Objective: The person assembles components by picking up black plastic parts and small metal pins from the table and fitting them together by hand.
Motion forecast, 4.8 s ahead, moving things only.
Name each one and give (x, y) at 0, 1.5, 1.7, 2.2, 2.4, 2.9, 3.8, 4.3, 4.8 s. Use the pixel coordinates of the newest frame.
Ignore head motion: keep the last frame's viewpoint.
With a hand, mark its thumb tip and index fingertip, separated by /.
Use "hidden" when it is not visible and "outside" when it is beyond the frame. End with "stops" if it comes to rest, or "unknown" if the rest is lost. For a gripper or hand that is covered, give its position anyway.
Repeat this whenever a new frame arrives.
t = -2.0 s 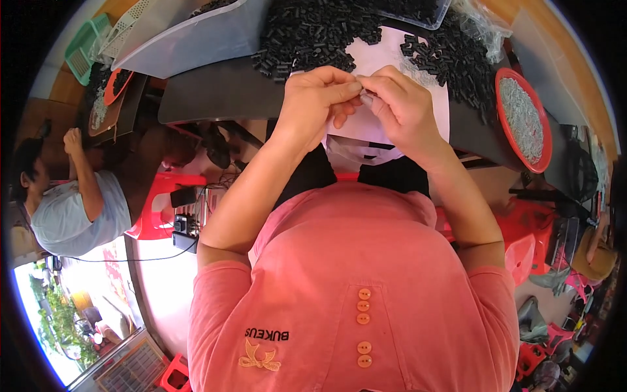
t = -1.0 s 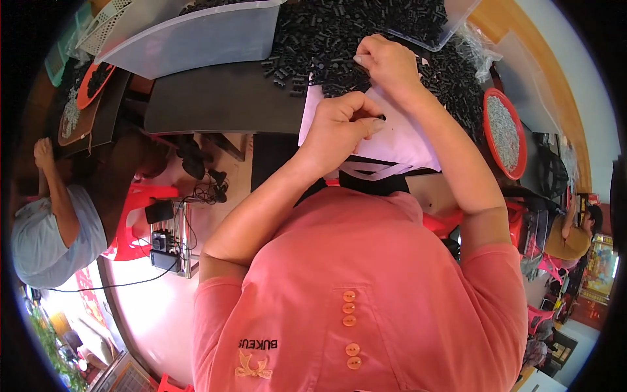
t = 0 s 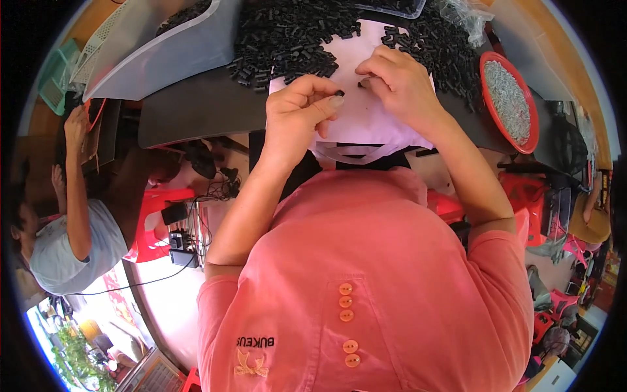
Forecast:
black plastic part: (340, 93) (332, 83) (334, 82) (334, 83) (335, 83) (333, 85) (337, 87) (337, 81) (340, 88)
black plastic part: (361, 84) (338, 73) (331, 71) (331, 73) (332, 74) (333, 77) (337, 84) (337, 77) (340, 85)
left hand: (337, 100)/(339, 93) (331, 87)/(332, 83) (332, 86)/(331, 83) (334, 88)/(335, 87) (335, 89)/(335, 86) (334, 89)/(334, 87) (337, 91)/(335, 89) (333, 84)/(336, 84) (337, 90)/(340, 93)
right hand: (371, 79)/(366, 72) (344, 78)/(336, 73) (342, 73)/(335, 64) (339, 73)/(331, 69) (340, 76)/(333, 71) (346, 77)/(339, 69) (350, 91)/(345, 82) (341, 94)/(341, 73) (338, 102)/(344, 86)

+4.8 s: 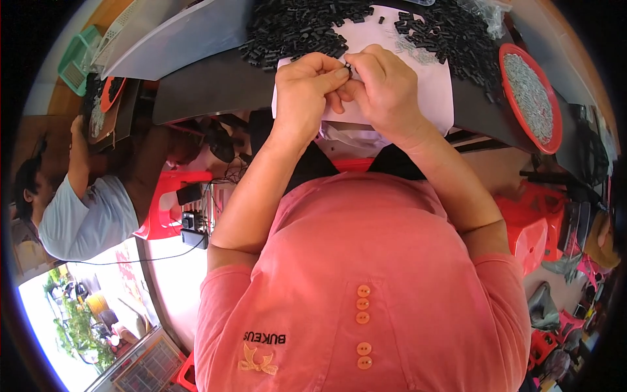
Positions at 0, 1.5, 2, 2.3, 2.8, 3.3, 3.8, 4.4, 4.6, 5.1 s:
small metal pin: hidden hidden hidden (391, 50) (342, 53) hidden hidden hidden hidden hidden
left hand: (345, 70)/(348, 73) (400, 58)/(394, 47) (394, 56)/(393, 47) (384, 49)/(381, 52) (329, 44)/(328, 47) (303, 74)/(300, 65) (323, 74)/(318, 64) (349, 73)/(339, 66) (352, 70)/(341, 63) (346, 66)/(335, 59)
right hand: (346, 82)/(352, 65) (396, 94)/(392, 88) (399, 93)/(400, 88) (402, 74)/(402, 62) (350, 57)/(347, 51) (370, 60)/(365, 58) (365, 63)/(364, 60) (383, 59)/(380, 55) stops

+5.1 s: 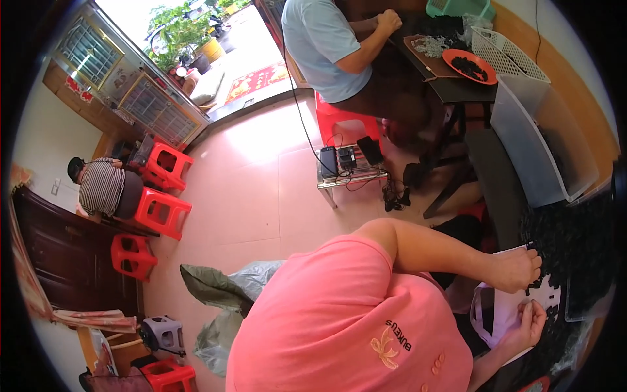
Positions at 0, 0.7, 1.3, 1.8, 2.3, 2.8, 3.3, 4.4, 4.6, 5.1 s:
black plastic part: hidden hidden hidden (529, 269) (527, 291) (530, 296) (531, 298) (531, 295) (530, 296) (534, 289)
left hand: (522, 284)/(526, 275) (522, 283)/(525, 274) (521, 284)/(526, 276) (526, 264)/(530, 262) (526, 285)/(532, 287) (526, 296)/(531, 293) (528, 301)/(531, 295) (526, 301)/(531, 296) (526, 299)/(530, 294) (530, 289)/(532, 286)

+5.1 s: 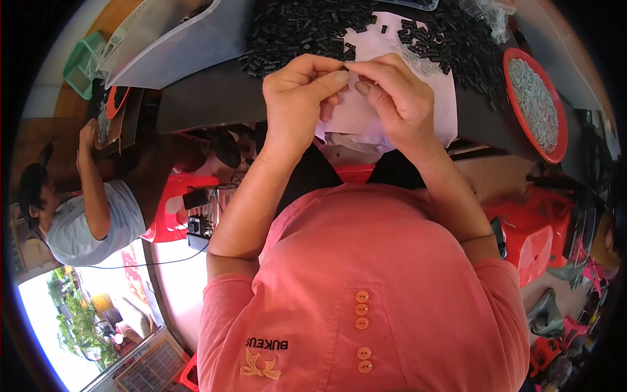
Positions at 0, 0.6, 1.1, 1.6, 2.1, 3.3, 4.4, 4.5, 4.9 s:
black plastic part: (345, 69) (322, 66) stops
left hand: (343, 75)/(341, 70) (320, 72)/(322, 66) (327, 74)/(326, 69) (326, 75)/(324, 69) (326, 74)/(324, 68) (327, 76)/(324, 71) (323, 73)/(322, 69) (324, 72)/(324, 70) (324, 77)/(323, 69)
right hand: (371, 83)/(357, 68) (379, 59)/(372, 54) (361, 41)/(355, 39) (368, 41)/(361, 38) (367, 41)/(362, 37) (341, 62)/(331, 58) (337, 62)/(332, 56) stops

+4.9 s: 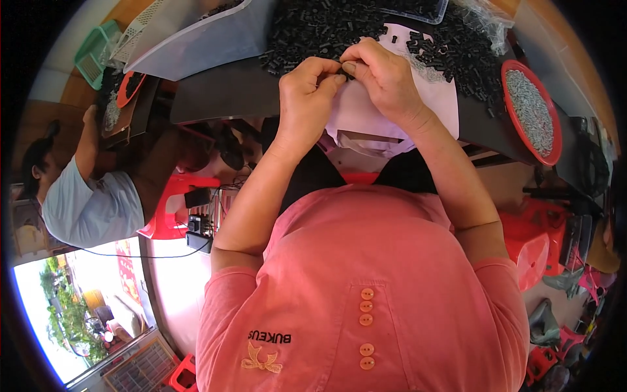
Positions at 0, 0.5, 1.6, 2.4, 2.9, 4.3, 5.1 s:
left hand: (340, 79)/(339, 71) (344, 74)/(344, 72) (343, 73)/(345, 79) (255, 3)/(256, 6) (381, 32)/(382, 32) (385, 52)/(393, 49) (395, 62)/(391, 64)
right hand: (349, 67)/(351, 63) (350, 70)/(352, 65) (342, 83)/(347, 65) (375, 59)/(385, 37) (415, 70)/(416, 64) (432, 70)/(436, 63) (413, 69)/(415, 61)

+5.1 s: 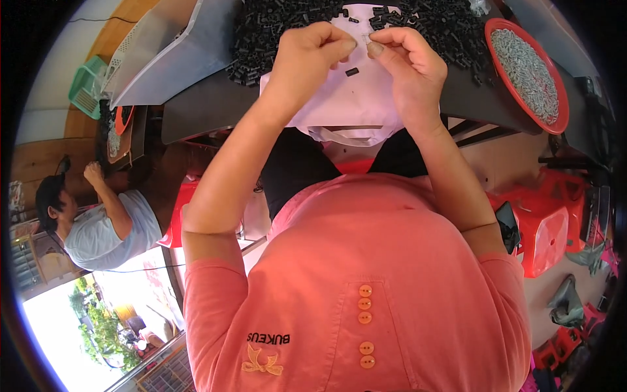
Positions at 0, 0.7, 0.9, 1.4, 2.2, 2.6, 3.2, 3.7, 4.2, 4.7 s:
small metal pin: (364, 39) (345, 61) (345, 61) (346, 56) hidden hidden hidden hidden hidden hidden
black plastic part: (352, 72) (342, 64) (344, 64) (344, 59) (344, 65) (341, 67) (340, 70) (341, 70) (343, 72) (338, 66)
left hand: (352, 45)/(351, 47) (343, 71)/(339, 67) (345, 68)/(341, 64) (339, 63)/(339, 54) (345, 75)/(341, 44) (344, 77)/(338, 44) (338, 72)/(329, 39) (335, 70)/(332, 45) (340, 74)/(342, 72) (338, 72)/(340, 67)
right hand: (373, 47)/(374, 38) (358, 66)/(353, 57) (356, 64)/(352, 56) (355, 63)/(352, 57) (359, 63)/(352, 56) (364, 67)/(349, 59) (359, 71)/(339, 60) (353, 76)/(345, 63) (351, 77)/(346, 66) (372, 12)/(367, 10)

